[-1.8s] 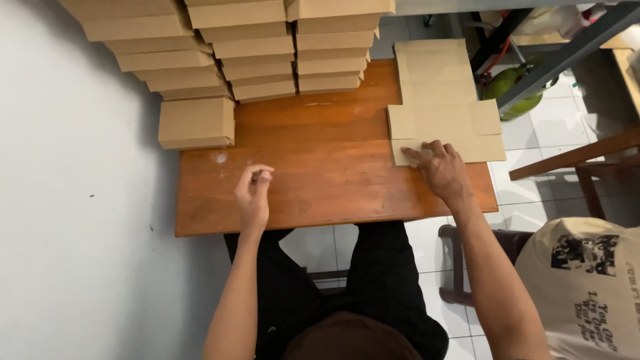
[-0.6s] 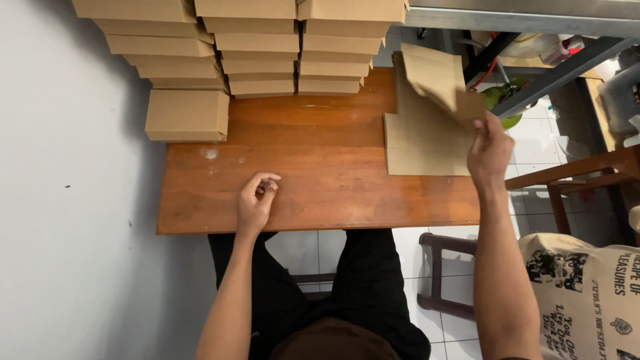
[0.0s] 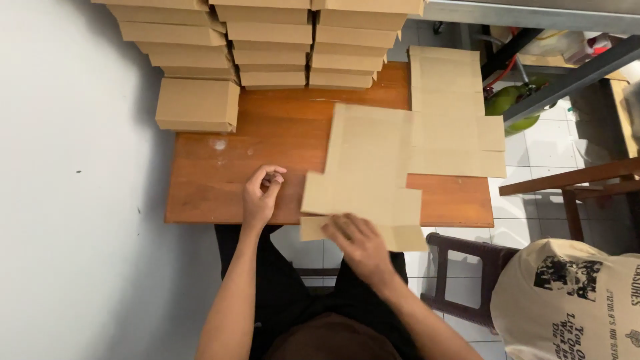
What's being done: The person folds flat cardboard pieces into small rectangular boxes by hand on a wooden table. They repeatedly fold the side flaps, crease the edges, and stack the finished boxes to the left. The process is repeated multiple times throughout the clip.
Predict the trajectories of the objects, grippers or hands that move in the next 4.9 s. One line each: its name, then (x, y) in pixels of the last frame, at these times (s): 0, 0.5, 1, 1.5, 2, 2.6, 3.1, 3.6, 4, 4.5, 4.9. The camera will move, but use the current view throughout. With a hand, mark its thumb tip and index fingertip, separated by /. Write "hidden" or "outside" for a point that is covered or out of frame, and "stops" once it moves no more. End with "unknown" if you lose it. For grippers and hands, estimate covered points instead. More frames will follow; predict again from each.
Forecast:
brown cardboard box blank: (365, 178) (344, 163) (336, 161) (332, 158) (332, 158) (335, 168) (337, 163) (337, 162) (336, 161) (334, 160) (334, 170)
left hand: (279, 179)/(285, 172) (265, 172)/(270, 166) (309, 206)/(315, 187) (301, 208)/(307, 186) (302, 207)/(302, 181) (280, 246)/(294, 238) (302, 237)/(301, 221) (311, 234)/(324, 218) (318, 238)/(314, 226) (299, 227)/(290, 217) (290, 231)/(272, 219)
right hand: (333, 234)/(324, 227) (331, 218)/(350, 198) (319, 204)/(330, 185) (310, 230)/(314, 201) (380, 231)/(390, 204) (398, 241)/(380, 240) (360, 234)/(364, 217) (361, 233)/(348, 222) (359, 233)/(356, 229) (367, 225)/(378, 214) (382, 228)/(420, 209)

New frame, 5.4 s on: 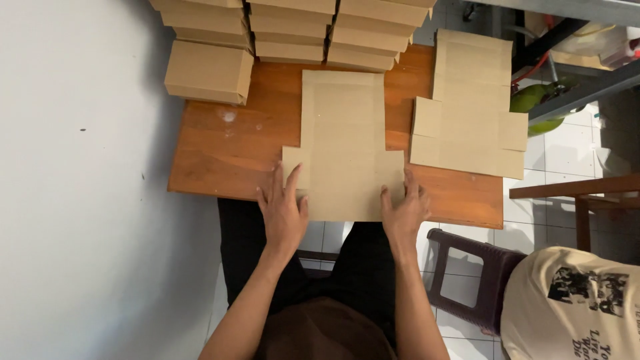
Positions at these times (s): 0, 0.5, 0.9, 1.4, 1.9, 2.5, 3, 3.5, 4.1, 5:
left hand: (305, 198)/(300, 166) (332, 184)/(332, 159) (330, 184)/(331, 161) (326, 171)/(330, 145) (328, 171)/(326, 147) (330, 220)/(344, 205) (312, 180)/(317, 159) (317, 146)/(309, 123) (338, 153)/(325, 122) (341, 168)/(342, 146)
right hand: (386, 191)/(406, 170) (354, 194)/(357, 174) (361, 191)/(360, 178) (351, 169)/(357, 145) (345, 205)/(355, 180) (346, 208)/(348, 192) (353, 188)/(355, 173) (371, 147)/(390, 123) (342, 156)/(357, 133) (352, 165)/(357, 146)

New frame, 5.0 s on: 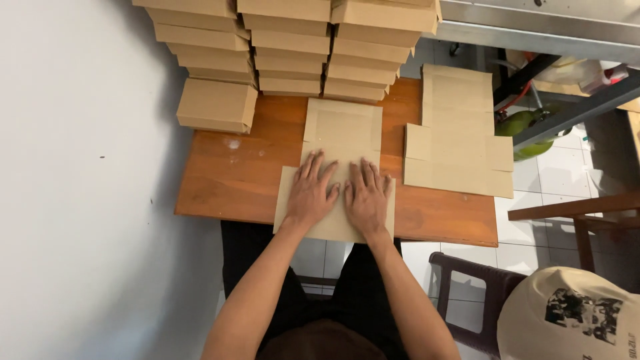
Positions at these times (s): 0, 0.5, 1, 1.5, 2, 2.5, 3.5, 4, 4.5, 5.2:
brown cardboard box blank: (339, 172) (335, 188) (335, 188) (335, 186) (335, 187) (334, 188) (333, 191) (332, 190) (334, 196) (333, 197)
left hand: (337, 185)/(337, 164) (323, 157)/(291, 139) (323, 159)/(323, 142) (338, 162)/(325, 132) (338, 164)/(327, 153) (328, 153)/(322, 138) (330, 140)/(328, 131) (330, 143)/(332, 113) (328, 147)/(337, 135) (321, 154)/(308, 128)
right hand: (347, 182)/(352, 165) (364, 162)/(384, 149) (344, 160)/(355, 144) (344, 152)/(354, 132) (359, 158)/(358, 155) (358, 151)/(363, 141) (344, 141)/(348, 130) (342, 141)/(354, 112) (336, 142)/(337, 129) (348, 153)/(371, 135)

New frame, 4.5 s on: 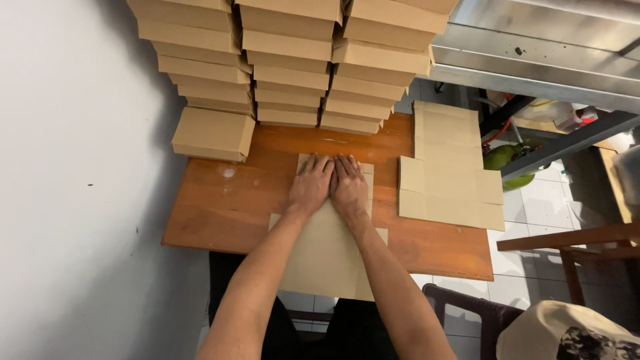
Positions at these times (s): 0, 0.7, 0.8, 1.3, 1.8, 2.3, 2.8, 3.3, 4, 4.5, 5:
left hand: (325, 176)/(334, 165) (319, 183)/(306, 157) (317, 182)/(298, 156) (319, 185)/(314, 165) (329, 203)/(314, 178) (309, 214)/(289, 191) (323, 226)/(316, 204) (328, 235)/(315, 219) (268, 274)/(273, 264) (286, 273)/(279, 257) (299, 279)/(296, 273)
right hand: (333, 171)/(334, 158) (345, 183)/(368, 165) (348, 182)/(373, 167) (351, 187)/(361, 170) (337, 194)/(351, 179) (367, 211)/(383, 200) (344, 224)/(347, 207) (340, 260)/(340, 242) (374, 283)/(376, 269) (371, 280)/(376, 267) (374, 282)/(385, 261)

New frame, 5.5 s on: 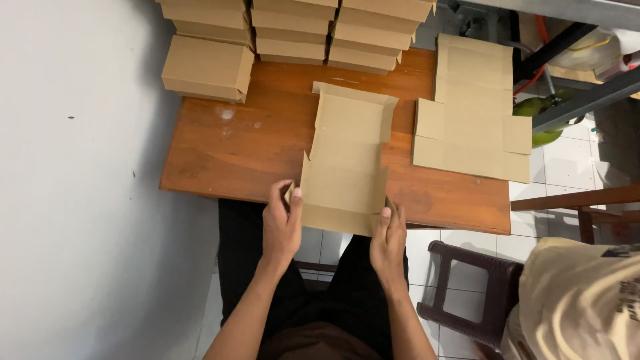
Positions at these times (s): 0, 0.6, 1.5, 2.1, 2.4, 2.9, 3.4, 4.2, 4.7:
brown cardboard box blank: (346, 164) (353, 136) (352, 130) (355, 163) (351, 160) (339, 164) (334, 162) (337, 156) (344, 158)
left hand: (297, 191)/(293, 185) (326, 151)/(301, 133) (327, 152)/(317, 124) (330, 166)/(327, 130) (323, 159)/(320, 122) (281, 142)/(301, 120) (305, 163)/(295, 128) (297, 150)/(290, 132) (303, 153)/(301, 139)
right hand: (391, 205)/(384, 192) (393, 177)/(400, 148) (379, 154)/(380, 137) (385, 157)/(398, 131) (380, 164)/(388, 143) (392, 188)/(381, 147) (361, 186)/(374, 157) (359, 185)/(374, 159) (359, 187)/(379, 160)

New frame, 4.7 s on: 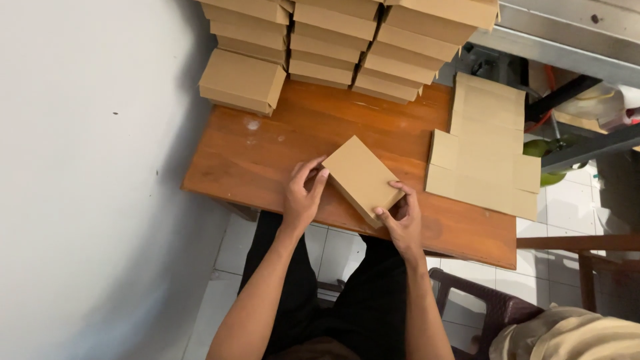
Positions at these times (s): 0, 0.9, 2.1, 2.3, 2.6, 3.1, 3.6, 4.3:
left hand: (326, 171)/(325, 158) (366, 221)/(354, 161) (359, 219)/(354, 165) (358, 218)/(352, 165) (359, 219)/(355, 167) (358, 203)/(351, 166) (329, 182)/(332, 154) (328, 181)/(333, 152)
right hand: (374, 210)/(395, 185) (372, 213)/(388, 187) (370, 212)/(383, 188) (370, 209)/(383, 188) (375, 209)/(388, 187) (376, 205)/(403, 177) (384, 201)/(401, 173) (383, 202)/(401, 172)

